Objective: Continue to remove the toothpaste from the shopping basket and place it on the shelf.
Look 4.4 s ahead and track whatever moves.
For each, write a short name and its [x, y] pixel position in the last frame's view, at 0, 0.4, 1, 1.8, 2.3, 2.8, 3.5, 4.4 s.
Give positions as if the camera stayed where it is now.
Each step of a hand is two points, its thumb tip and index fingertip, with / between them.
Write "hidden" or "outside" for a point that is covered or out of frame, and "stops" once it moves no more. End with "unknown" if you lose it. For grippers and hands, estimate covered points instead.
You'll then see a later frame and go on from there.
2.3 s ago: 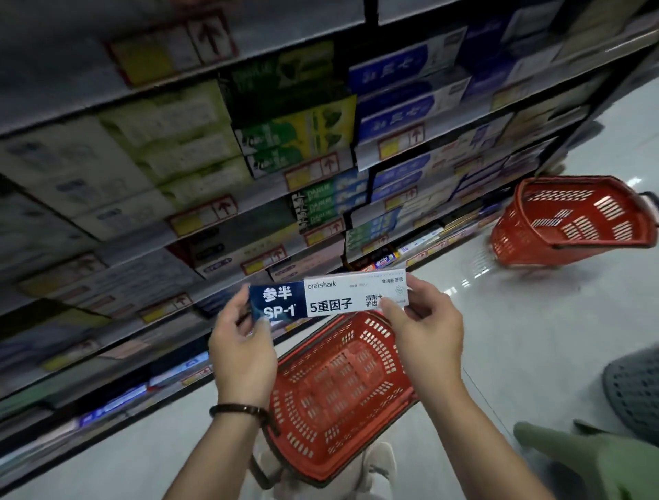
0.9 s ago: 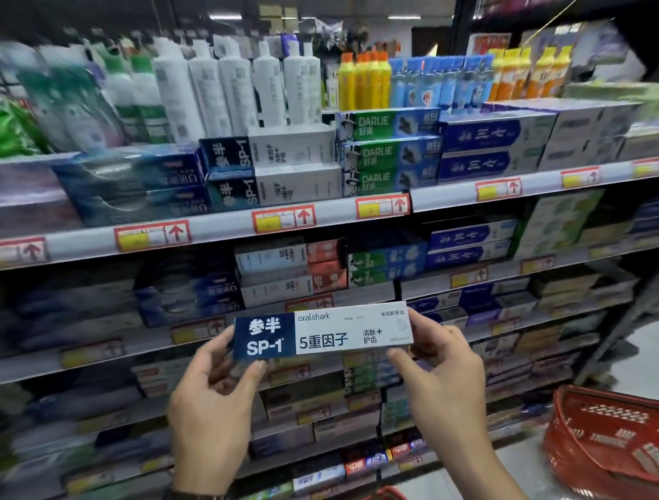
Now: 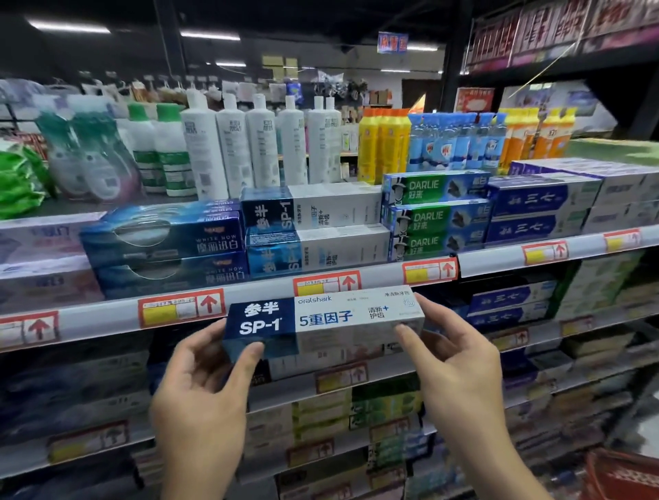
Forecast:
blue and white SP-1 toothpaste box: [324, 321] [329, 298] [325, 231] [317, 216] [315, 218] [315, 217] [321, 216] [321, 216]
left hand: [261, 352]/[232, 322] [285, 340]/[240, 310] [254, 259]/[225, 224] [243, 224]/[241, 185] [240, 230]/[237, 196] [244, 234]/[236, 196] [229, 248]/[212, 228] [144, 323]/[131, 300]
right hand: [401, 329]/[414, 294] [407, 294]/[420, 285] [399, 245]/[414, 218] [394, 208]/[391, 191] [393, 207]/[389, 192] [392, 212]/[391, 187] [344, 236]/[351, 230] [276, 287]/[285, 282]

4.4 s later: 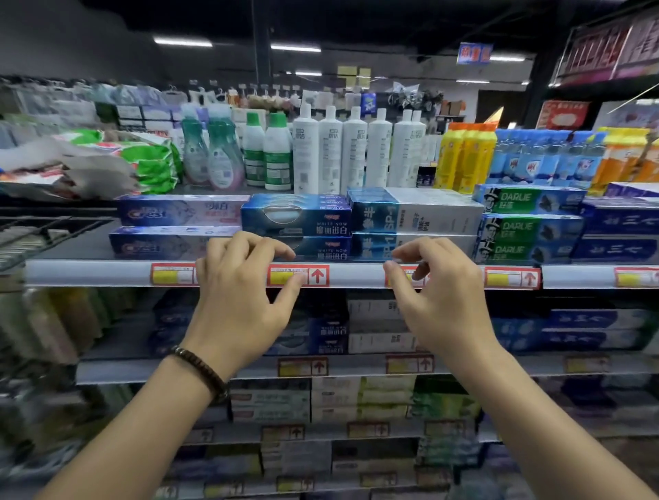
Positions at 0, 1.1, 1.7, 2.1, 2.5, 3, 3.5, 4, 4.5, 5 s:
blue and pink Crest toothpaste box: [181, 210] [181, 210] [181, 210] [181, 210] [181, 208] [182, 209] [168, 210] [162, 211] [152, 210] [146, 208]
left hand: [299, 274]/[289, 258] [86, 295]/[78, 282] [92, 263]/[88, 241] [123, 240]/[94, 193] [146, 241]/[116, 190] [145, 242]/[127, 193] [129, 239]/[119, 199] [126, 239]/[118, 209] stops
right hand: [391, 264]/[398, 261] [192, 270]/[201, 263] [206, 236]/[211, 221] [203, 193]/[212, 173] [207, 194]/[204, 179] [223, 199]/[209, 190] [214, 200]/[204, 193] [210, 204]/[201, 197] stops

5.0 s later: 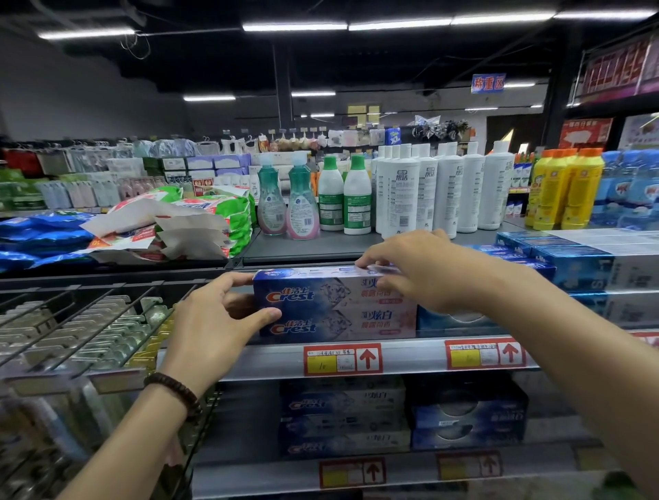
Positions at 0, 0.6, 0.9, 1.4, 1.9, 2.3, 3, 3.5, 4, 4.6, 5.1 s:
blue and white SP-1 toothpaste box: [613, 270] [613, 270] [613, 270] [613, 270] [613, 270] [613, 270] [613, 270] [613, 270] [613, 270] [635, 269] [615, 269]
blue and pink Crest toothpaste box: [334, 289] [317, 290] stops
left hand: [280, 316]/[265, 288] [322, 294]/[297, 253] [417, 290]/[399, 240] [483, 325]/[448, 251] [466, 328]/[448, 249] [469, 326]/[450, 245] [529, 296]/[512, 242] [567, 332]/[545, 273] [640, 315]/[611, 254] [613, 294]/[588, 227] [592, 301]/[572, 234]
right hand: [377, 273]/[358, 262] [440, 242]/[422, 237] [484, 274]/[470, 242] [490, 318]/[468, 241] [498, 315]/[470, 255] [498, 316]/[476, 262] [553, 270]/[550, 233] [648, 323]/[644, 294] outside outside [654, 289]/[635, 238]

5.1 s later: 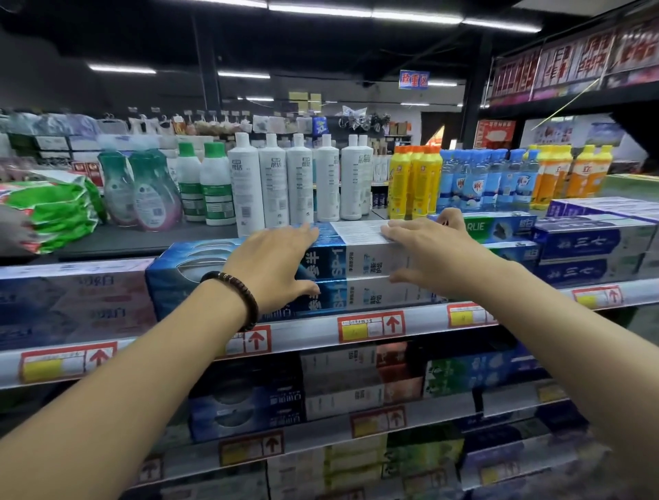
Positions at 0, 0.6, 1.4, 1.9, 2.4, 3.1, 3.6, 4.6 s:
left hand: [323, 287]/[319, 225] [321, 293]/[321, 230] [350, 287]/[336, 223] [352, 299]/[335, 222] [349, 300]/[335, 226] [381, 279]/[360, 208] [430, 278]/[408, 216] [490, 283]/[470, 219]
right hand: [386, 274]/[382, 228] [391, 271]/[388, 236] [383, 287]/[384, 235] [381, 287]/[366, 210] [379, 289]/[374, 233] [402, 282]/[401, 229] [455, 268]/[458, 229] [542, 275]/[545, 240]

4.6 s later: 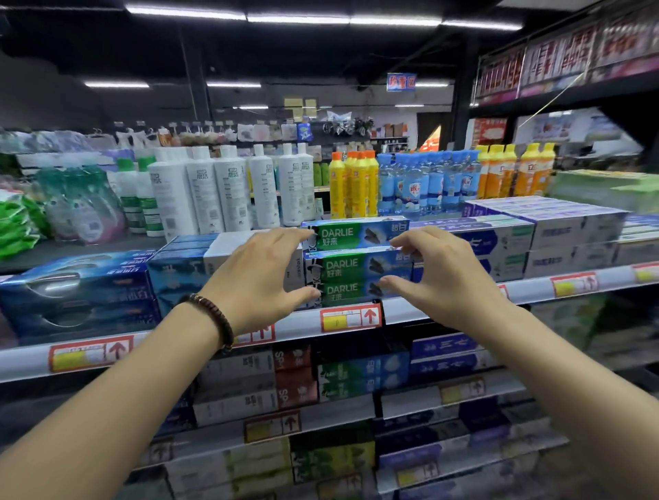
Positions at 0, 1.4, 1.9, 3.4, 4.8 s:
green and blue Darlie toothpaste box: [355, 233] [356, 236] [358, 238] [356, 240] [343, 239]
left hand: [323, 288]/[313, 227] [338, 268]/[339, 216] [335, 271]/[339, 219] [329, 282]/[336, 219] [416, 272]/[434, 225]
right hand: [384, 279]/[393, 244] [393, 228]/[385, 216] [399, 228]/[389, 218] [399, 256]/[391, 220] [469, 258]/[451, 216]

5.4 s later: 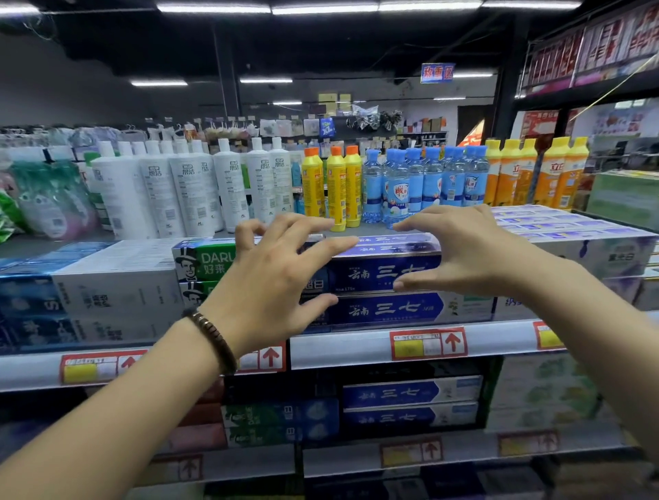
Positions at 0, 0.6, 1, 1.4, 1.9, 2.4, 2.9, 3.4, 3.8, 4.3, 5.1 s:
left hand: [334, 294]/[345, 237] [309, 330]/[310, 286] [362, 407]/[359, 356] [465, 420]/[451, 370] outside/[640, 364] outside outside outside outside outside outside
right hand: [394, 281]/[393, 225] [426, 291]/[429, 272] [484, 407]/[487, 385] [576, 431]/[572, 401] outside outside outside outside outside [640, 233]/[615, 239] [618, 233]/[595, 240]

